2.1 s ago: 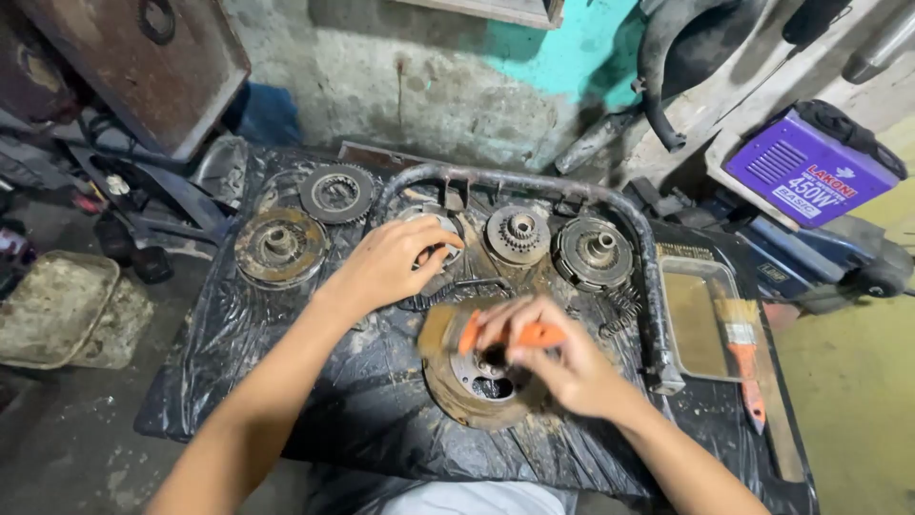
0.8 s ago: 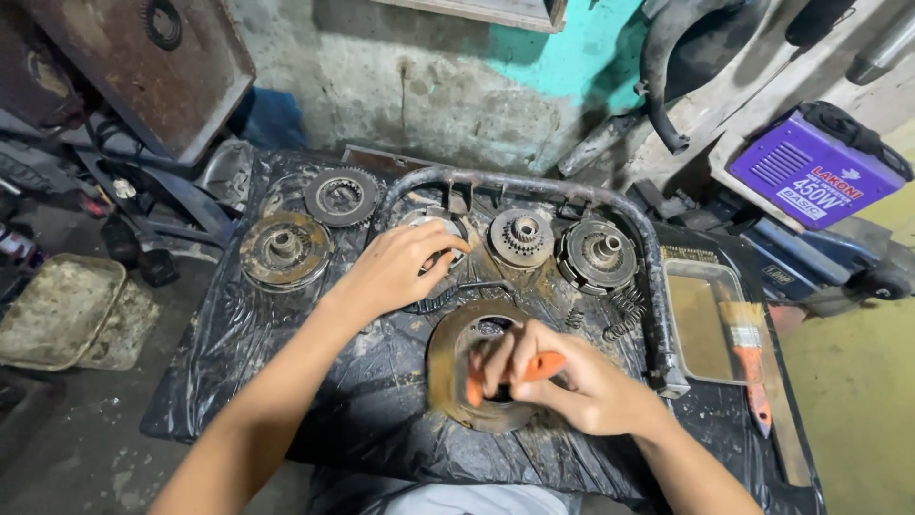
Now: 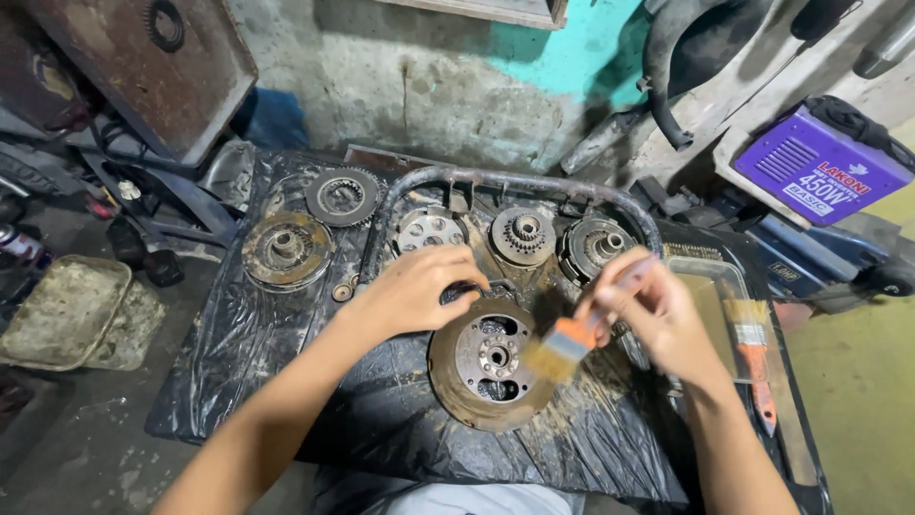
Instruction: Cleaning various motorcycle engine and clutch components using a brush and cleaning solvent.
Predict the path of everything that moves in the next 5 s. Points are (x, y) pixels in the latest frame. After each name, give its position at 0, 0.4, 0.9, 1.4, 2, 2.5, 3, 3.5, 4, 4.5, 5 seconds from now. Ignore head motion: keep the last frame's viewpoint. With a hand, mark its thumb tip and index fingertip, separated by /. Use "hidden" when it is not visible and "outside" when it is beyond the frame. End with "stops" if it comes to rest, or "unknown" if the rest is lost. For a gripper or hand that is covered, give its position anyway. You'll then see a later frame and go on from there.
orange-handled paintbrush: (585, 323) (584, 329) (576, 333) (571, 345) (545, 367) (575, 359) (545, 380) (566, 367) (555, 382) (542, 381) (533, 383)
left hand: (475, 296)/(477, 289) (487, 318)/(488, 308) (491, 320)/(481, 313) (490, 319)/(483, 310) (489, 318)/(484, 310) (488, 319)/(484, 312) (488, 313)/(483, 310) (487, 318)/(483, 311) (487, 318)/(482, 312) (488, 317)/(483, 311) (489, 317)/(488, 307)
right hand: (606, 293)/(600, 289) (613, 285)/(610, 284) (604, 287)/(604, 287) (593, 290)/(594, 292) (567, 339)/(563, 332) (593, 325)/(592, 325) (546, 346)/(549, 344) (564, 324)/(563, 325) (549, 339)/(548, 334) (542, 341)/(541, 336) (525, 367)/(527, 364)

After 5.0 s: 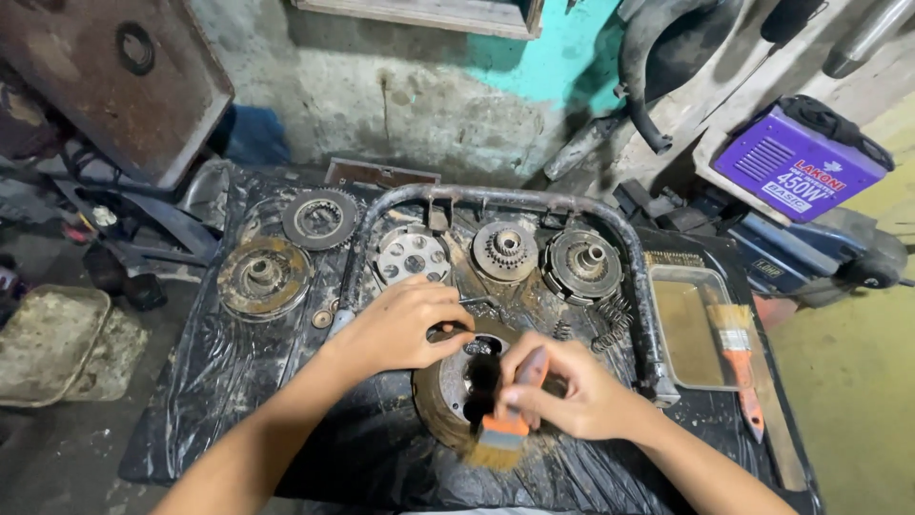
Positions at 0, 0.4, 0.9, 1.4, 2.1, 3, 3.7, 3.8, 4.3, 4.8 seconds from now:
orange-handled paintbrush: (513, 411) (525, 400) (492, 427) (492, 401) (493, 402) (489, 394) (525, 349) (527, 361) (524, 341) (522, 348)
left hand: (471, 338)/(470, 327) (470, 338)/(469, 327) (458, 320)/(465, 331) (457, 315)/(468, 329) (460, 311)/(466, 329) (459, 310)/(465, 331) (453, 307)/(478, 304) (451, 307)/(479, 302) (450, 319)/(472, 321) (450, 317)/(457, 336)
right hand: (504, 394)/(506, 390) (526, 368)/(534, 379) (496, 409)/(502, 400) (526, 393)/(534, 392) (537, 418)/(536, 419) (539, 410)/(537, 411) (571, 350)/(564, 346) (568, 353)/(564, 351) (564, 330)/(558, 315) (559, 331)/(555, 324)

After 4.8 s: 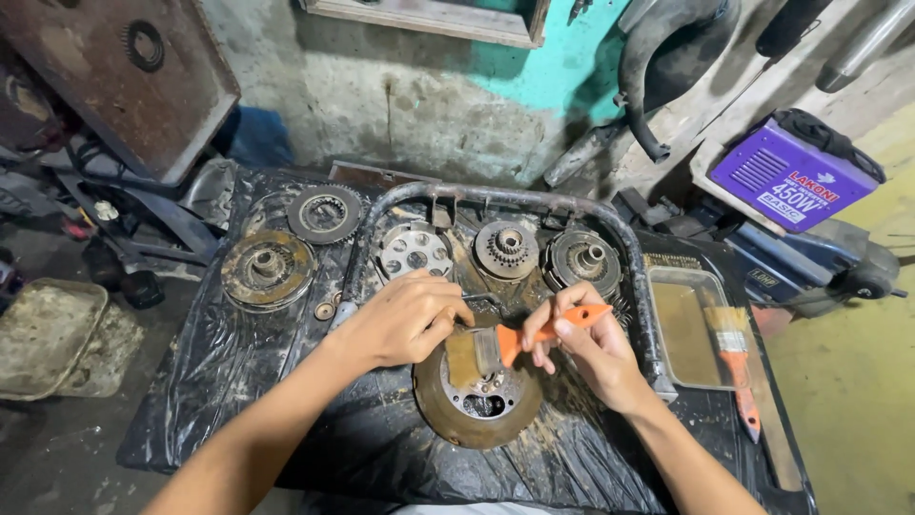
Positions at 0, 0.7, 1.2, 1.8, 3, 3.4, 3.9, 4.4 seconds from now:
orange-handled paintbrush: (523, 339) (523, 343) (516, 329) (511, 350) (495, 339) (482, 346) (475, 411) (469, 395)
left hand: (452, 309)/(459, 329) (451, 293)/(475, 282) (446, 283)/(473, 270) (448, 282)/(473, 271) (434, 273)/(461, 257) (432, 271)/(459, 254) stops
right hand: (560, 322)/(557, 316) (556, 321)/(561, 315) (546, 334)/(551, 334) (543, 338)/(554, 345) (520, 347)/(523, 348) (517, 362)/(499, 353) (504, 415)/(518, 414) (498, 403)/(512, 407)

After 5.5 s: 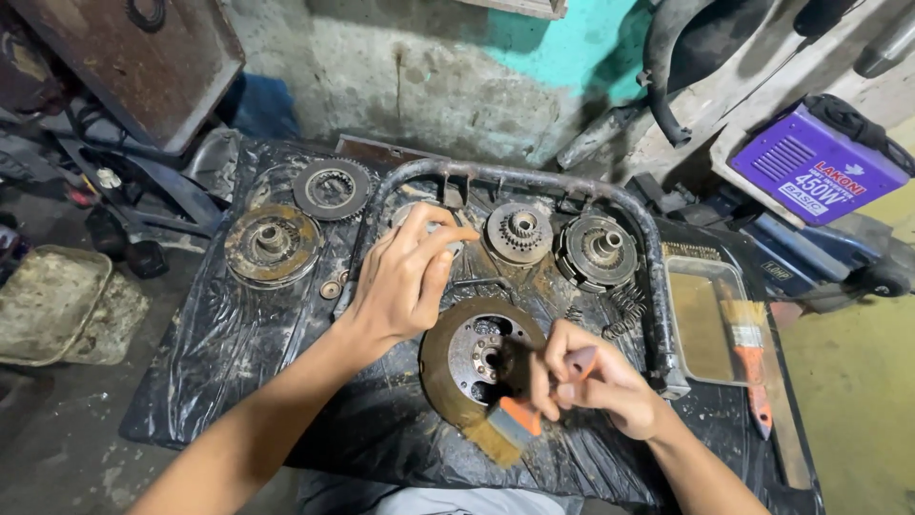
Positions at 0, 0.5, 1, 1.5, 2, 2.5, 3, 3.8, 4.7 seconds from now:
orange-handled paintbrush: (533, 408) (557, 395) (592, 325) (589, 310) (580, 332) (581, 319) (607, 313) (592, 302) (593, 307)
left hand: (447, 252)/(473, 237) (457, 263)/(481, 247) (479, 292)/(481, 304) (480, 289)/(477, 301) (479, 287)/(475, 302) (480, 289)/(478, 299) (479, 289)/(479, 298) (475, 280)/(475, 291) (473, 279)/(479, 288)
right hand: (564, 396)/(569, 384) (582, 377)/(579, 368) (632, 277)/(632, 266) (625, 264)/(631, 257) (605, 278)/(611, 270) (604, 269)/(608, 263) (637, 258)/(647, 252) (625, 264)/(637, 263) (627, 270)/(638, 274)

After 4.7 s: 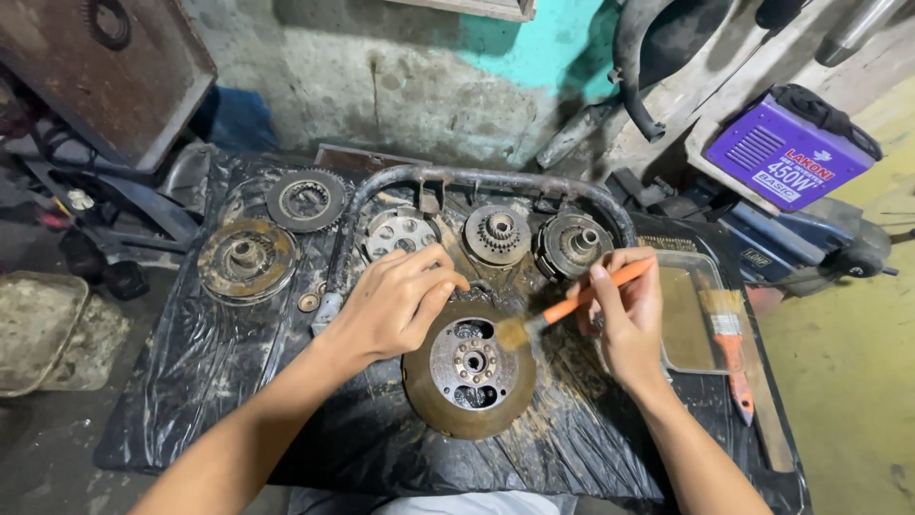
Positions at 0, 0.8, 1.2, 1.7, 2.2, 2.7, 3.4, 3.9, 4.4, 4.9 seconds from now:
orange-handled paintbrush: (570, 305) (564, 357) (563, 342) (577, 305) (566, 296) (580, 327) (567, 333) (554, 345) (573, 311) (570, 288)
right hand: (601, 266)/(612, 270) (576, 348)/(591, 357) (583, 340)/(599, 341) (609, 275)/(622, 279) (597, 272)/(609, 275) (597, 277)/(603, 279) (588, 281)/(599, 281) (568, 301)/(577, 294) (600, 263)/(607, 261) (614, 258)/(617, 259)

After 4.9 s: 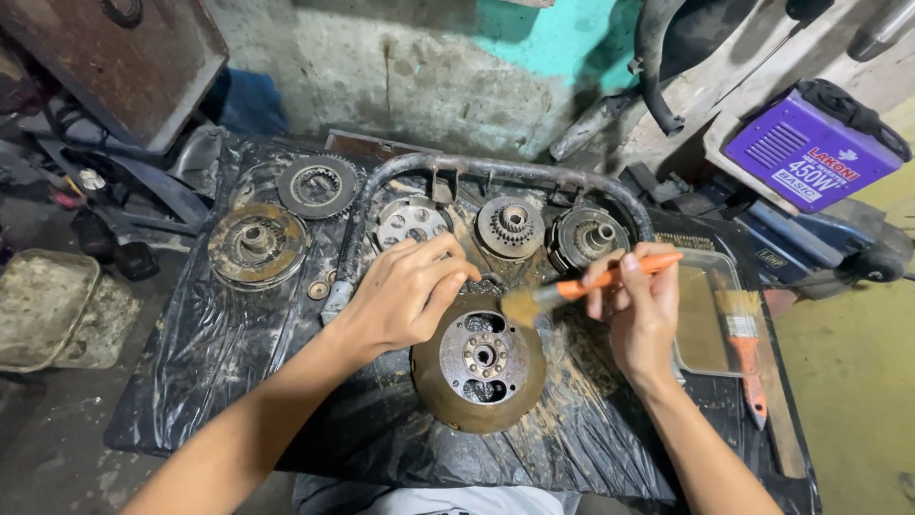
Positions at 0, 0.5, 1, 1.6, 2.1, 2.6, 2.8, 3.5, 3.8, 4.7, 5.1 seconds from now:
orange-handled paintbrush: (586, 285) (590, 317) (565, 291) (566, 349) (580, 316) (572, 325) (589, 305) (548, 283) (517, 304) (482, 323) (463, 329)
left hand: (461, 273)/(468, 281) (462, 273)/(465, 285) (462, 275)/(465, 285) (461, 273)/(466, 284) (461, 273)/(463, 286) (462, 274)/(465, 284) (462, 273)/(465, 285) (458, 275)/(468, 283) (448, 268)/(465, 273) (441, 249)/(453, 261) (442, 249)/(454, 262)
right hand: (634, 255)/(636, 257) (621, 269)/(622, 267) (612, 268)/(610, 268) (581, 293)/(579, 292) (609, 261)/(608, 259) (595, 268)/(592, 268) (620, 252)/(616, 252) (596, 268)/(592, 267) (553, 306)/(551, 305) (498, 345)/(496, 339) (461, 339)/(462, 344)

